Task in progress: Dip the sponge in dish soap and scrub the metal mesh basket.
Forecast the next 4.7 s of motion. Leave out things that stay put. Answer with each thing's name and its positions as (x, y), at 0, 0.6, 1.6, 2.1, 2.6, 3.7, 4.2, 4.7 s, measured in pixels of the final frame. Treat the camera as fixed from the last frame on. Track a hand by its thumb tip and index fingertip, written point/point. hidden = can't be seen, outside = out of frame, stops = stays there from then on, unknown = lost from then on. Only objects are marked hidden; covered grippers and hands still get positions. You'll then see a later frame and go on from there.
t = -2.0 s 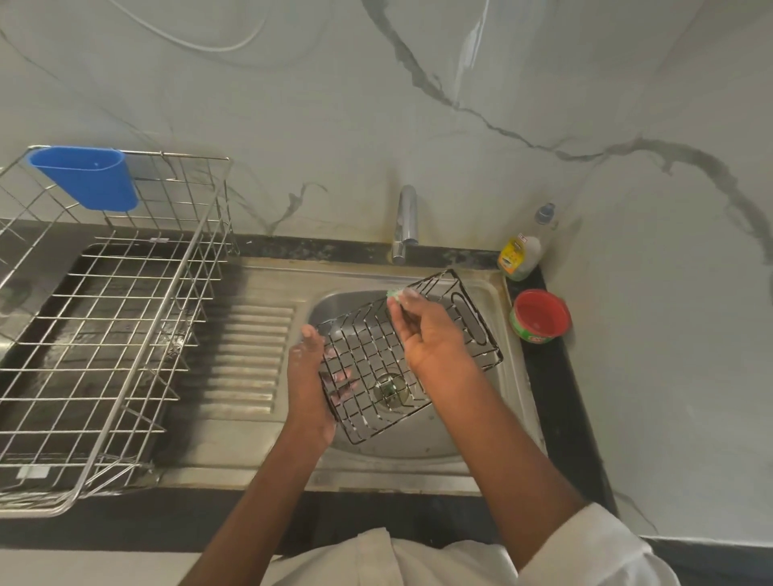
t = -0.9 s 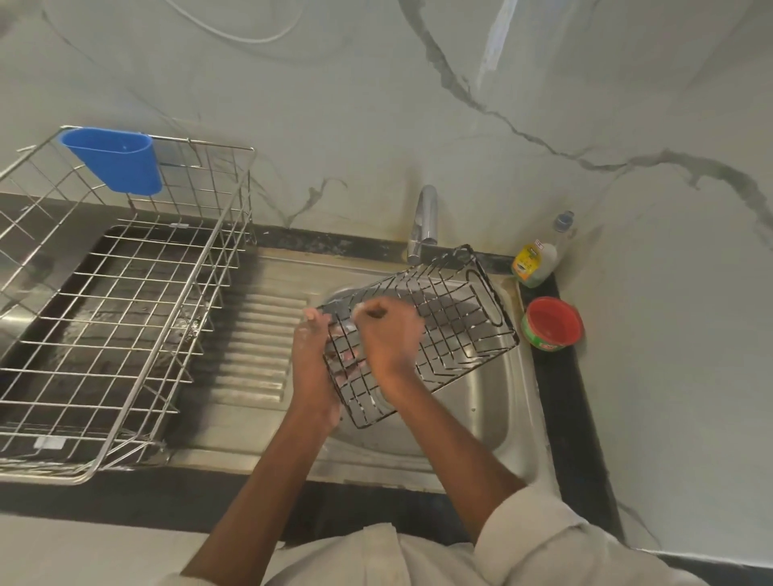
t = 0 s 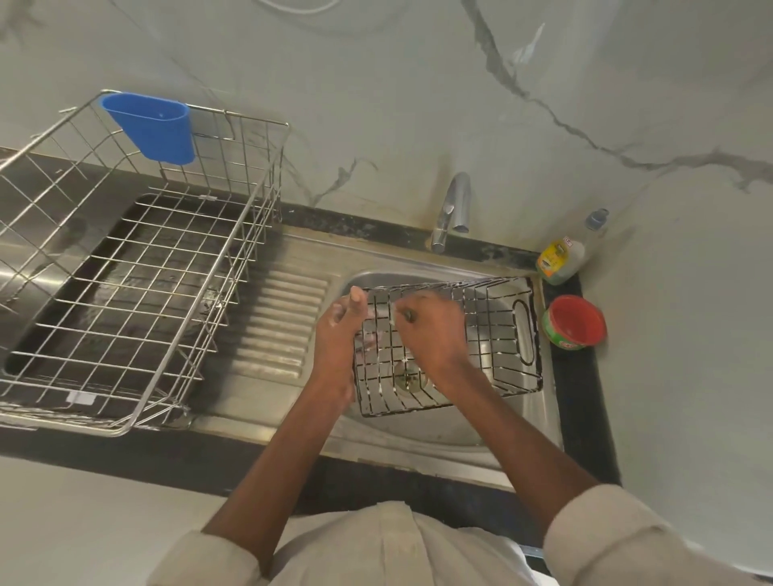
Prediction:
black wire mesh basket: (448, 346) (450, 346) (453, 340) (458, 345) (451, 345) (429, 329) (429, 340) (434, 346)
small green sponge: hidden hidden (454, 307) (454, 356) (445, 317) (474, 371) (477, 335) hidden
left hand: (360, 284)/(372, 295) (379, 287)/(375, 298) (379, 278)/(380, 293) (394, 284)/(385, 292) (390, 278)/(379, 289) (429, 268)/(378, 252) (419, 274)/(375, 263) (427, 273)/(384, 269)
right hand: (396, 324)/(389, 330) (398, 323)/(387, 326) (459, 309)/(457, 305) (466, 353)/(461, 353) (460, 318)/(452, 315) (495, 377)/(480, 379) (496, 377)/(479, 372) (491, 363)/(478, 357)

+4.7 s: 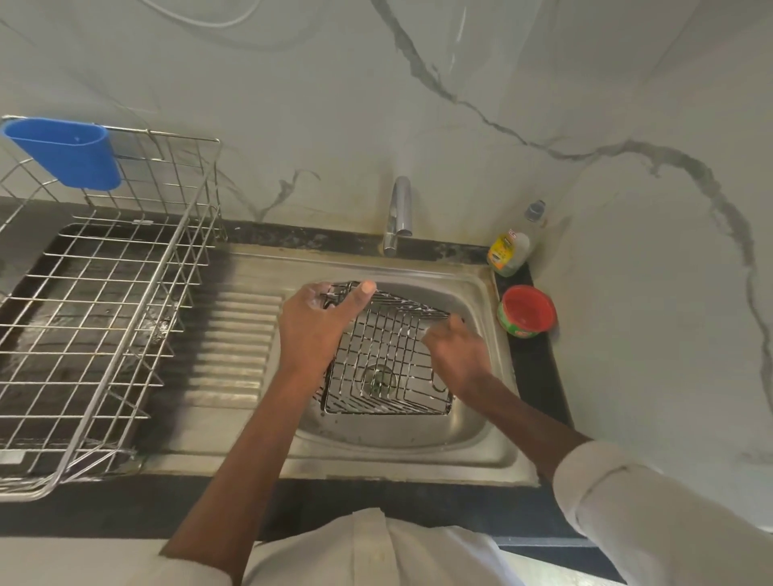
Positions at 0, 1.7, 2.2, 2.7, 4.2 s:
black wire mesh basket: (386, 353) hidden (414, 362) (419, 365) (425, 356)
small green sponge: hidden hidden (362, 338) (327, 366) (393, 350)

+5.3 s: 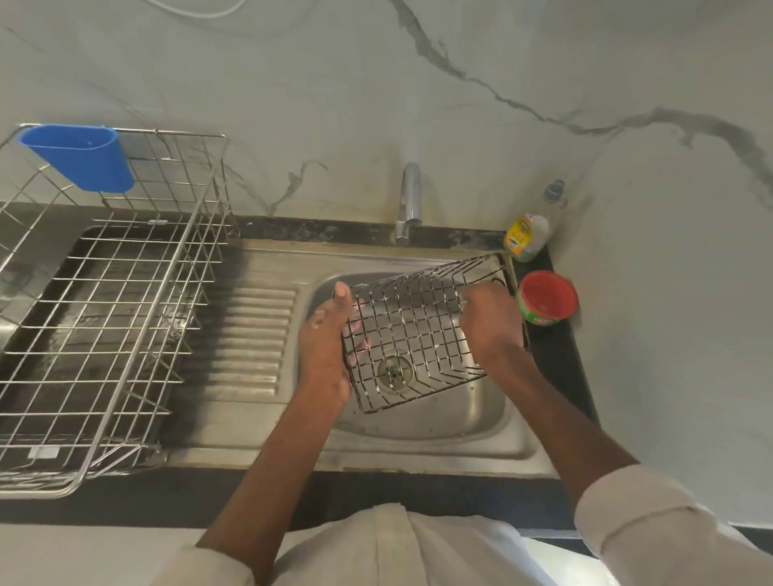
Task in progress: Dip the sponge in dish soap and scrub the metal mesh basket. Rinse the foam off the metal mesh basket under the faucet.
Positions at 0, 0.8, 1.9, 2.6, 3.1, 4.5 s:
black wire mesh basket: (432, 332) (423, 333) (456, 333) (426, 327) (430, 319) (431, 304)
small green sponge: (461, 304) hidden hidden (457, 336) (490, 324) (536, 306)
left hand: (348, 287)/(351, 298) (340, 295)/(342, 302) (379, 283)/(369, 285) (395, 268)/(362, 265) (404, 264)/(362, 274) (399, 237)/(398, 245)
right hand: (482, 312)/(469, 306) (431, 354)/(424, 343) (384, 384)/(376, 377) (480, 348)/(464, 342) (505, 322)/(502, 315) (439, 321)/(449, 276)

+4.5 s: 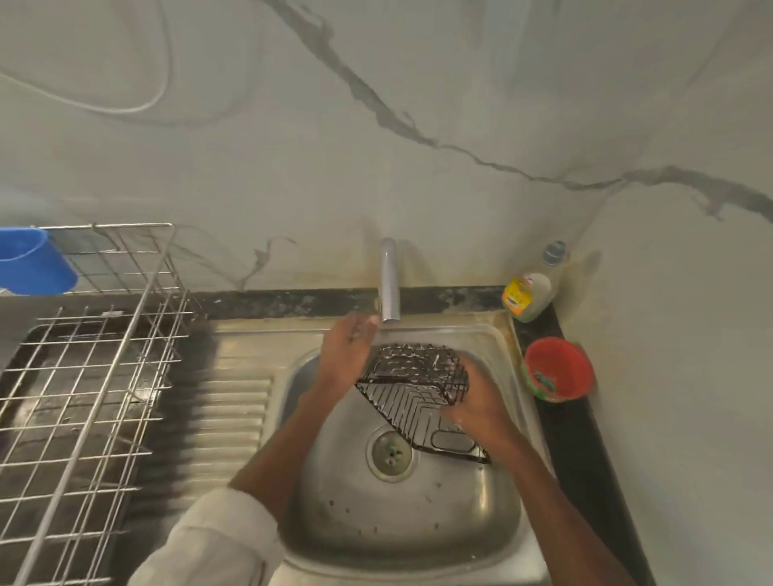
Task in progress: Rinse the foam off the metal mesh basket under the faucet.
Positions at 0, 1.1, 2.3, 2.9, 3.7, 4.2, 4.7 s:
black wire mesh basket: (423, 395) (458, 414) (419, 405) (381, 418) (399, 394) (437, 407) (421, 403)
left hand: (380, 320)/(379, 329) (382, 340)/(386, 355) (390, 359)/(408, 372) (343, 333)/(346, 351) (349, 339)/(370, 351) (384, 348)/(408, 358) (376, 353)/(383, 351)
right hand: (434, 417)/(441, 358) (458, 433)/(501, 404) (418, 439)/(439, 403) (404, 353)/(409, 359) (424, 356)/(435, 382) (452, 382)/(463, 402) (439, 394)/(454, 416)

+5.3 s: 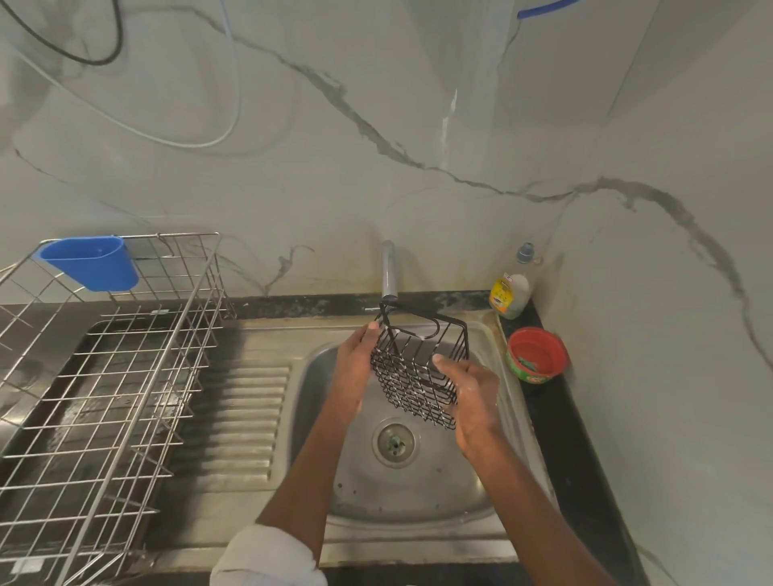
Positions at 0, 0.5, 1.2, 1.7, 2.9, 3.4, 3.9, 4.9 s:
black wire mesh basket: (419, 369) (416, 366) (396, 373) (390, 383) (384, 392) (401, 377) (365, 363) (434, 361)
left hand: (377, 322)/(383, 325) (375, 317)/(385, 325) (370, 310)/(366, 313) (366, 315)/(356, 320) (403, 320)/(374, 323) (393, 347)/(380, 323) (336, 355)/(329, 317) (391, 339)/(400, 322)
right hand: (428, 355)/(442, 374) (445, 345)/(441, 345) (439, 324)/(426, 341) (432, 323)/(419, 343) (390, 360)/(385, 361) (434, 352)/(455, 326) (397, 354)/(389, 316) (425, 373)/(472, 332)

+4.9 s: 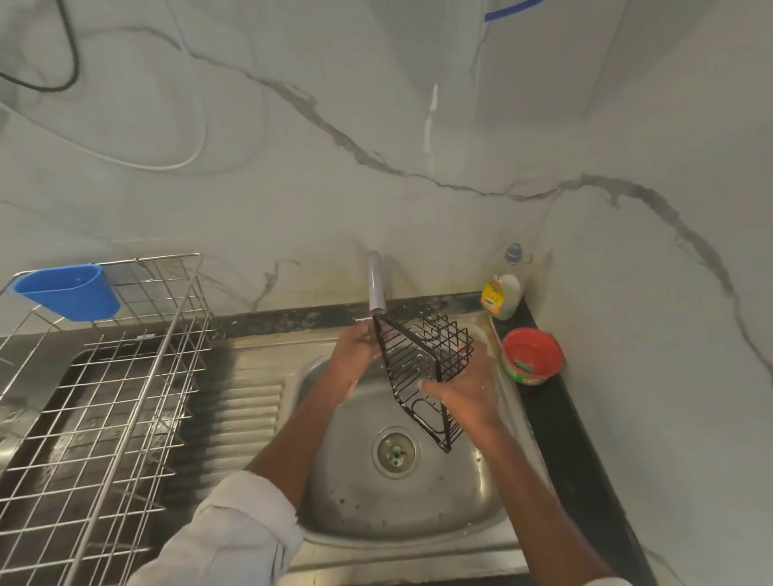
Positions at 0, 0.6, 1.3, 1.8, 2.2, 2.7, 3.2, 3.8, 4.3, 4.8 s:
black wire mesh basket: (428, 372) (430, 364) (430, 358) (426, 358) (425, 362) (416, 374) (438, 380) (410, 371) (407, 373) (397, 367)
left hand: (383, 351)/(391, 334) (390, 348)/(396, 323) (376, 336)/(388, 335) (375, 329)/(388, 332) (378, 315)/(406, 323) (380, 353)/(389, 338) (383, 334)/(394, 323) (357, 341)/(369, 336) (360, 349)/(367, 340) (350, 358)/(351, 328)
right hand: (419, 385)/(464, 339) (416, 381)/(474, 343) (410, 364)/(472, 333) (410, 367)/(456, 335) (416, 365)/(457, 330) (426, 375)/(445, 335) (428, 373)/(473, 337) (416, 378)/(440, 333) (420, 385)/(443, 335) (423, 376)/(425, 327)

